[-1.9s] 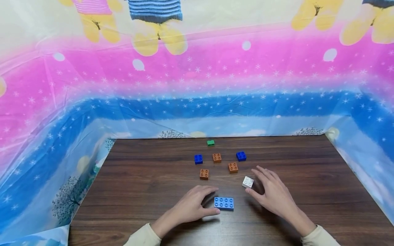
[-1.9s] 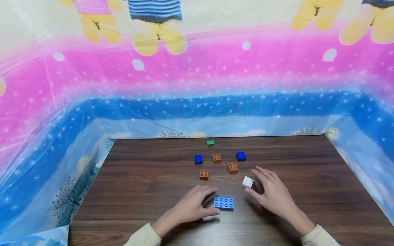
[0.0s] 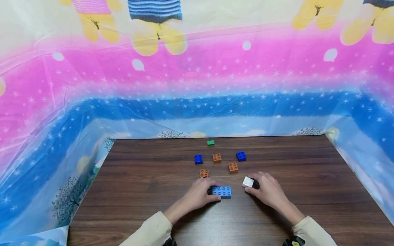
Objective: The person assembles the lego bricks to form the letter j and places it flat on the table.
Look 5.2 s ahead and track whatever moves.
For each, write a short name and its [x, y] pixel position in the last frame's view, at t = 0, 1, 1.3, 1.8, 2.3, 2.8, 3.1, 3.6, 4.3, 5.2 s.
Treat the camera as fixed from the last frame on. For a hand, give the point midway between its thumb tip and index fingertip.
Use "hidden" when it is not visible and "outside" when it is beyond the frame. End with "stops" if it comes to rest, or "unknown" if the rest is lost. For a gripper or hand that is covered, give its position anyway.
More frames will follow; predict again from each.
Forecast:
white 2x2 brick: [248, 182] [243, 180] [239, 180] [234, 182] [231, 183] stops
right hand: [241, 180] [236, 178] [232, 178] [227, 180] [224, 182] [223, 182] stops

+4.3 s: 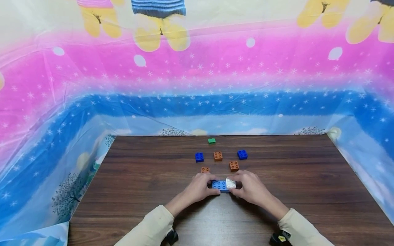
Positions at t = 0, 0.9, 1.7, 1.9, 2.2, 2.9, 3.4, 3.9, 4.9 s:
left hand: [217, 183] [217, 182] [217, 182] [215, 179] [210, 173] [205, 169] [204, 169] [204, 170] [204, 172]

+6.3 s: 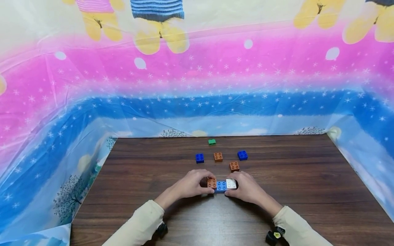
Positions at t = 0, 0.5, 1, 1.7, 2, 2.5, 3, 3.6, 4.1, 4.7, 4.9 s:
left hand: [211, 182] [211, 182] [212, 182] [211, 183] [211, 183] [210, 183] [210, 184] [211, 184] [212, 183] [218, 182] [221, 181]

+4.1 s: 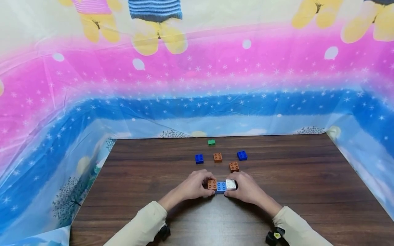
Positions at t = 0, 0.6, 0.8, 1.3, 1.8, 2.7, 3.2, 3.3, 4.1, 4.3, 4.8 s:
left hand: [211, 184] [218, 182] [220, 181] [225, 183] stops
right hand: [220, 184] [220, 182] [224, 182] [237, 174] [240, 165] [237, 153] stops

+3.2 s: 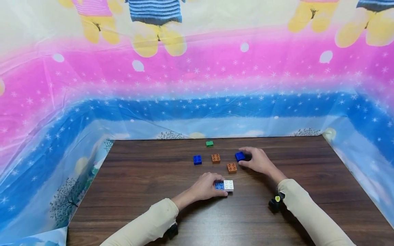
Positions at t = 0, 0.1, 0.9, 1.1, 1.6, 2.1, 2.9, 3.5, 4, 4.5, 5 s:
dark blue 2x2 brick: [240, 156] [240, 156] [240, 156] [240, 156] [240, 156] [240, 156] [232, 162] [229, 172] [229, 179] [229, 181] [229, 182]
right hand: [233, 153] [233, 154] [233, 155] [233, 155] [234, 154] [233, 153] [225, 161] [223, 170] [222, 176] [222, 179] [221, 180]

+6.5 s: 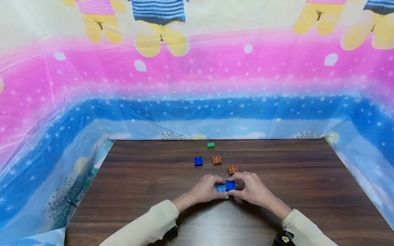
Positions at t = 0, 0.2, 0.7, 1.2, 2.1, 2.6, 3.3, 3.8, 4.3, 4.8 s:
right hand: [223, 184] [223, 183] [225, 180] [231, 172] [229, 166] stops

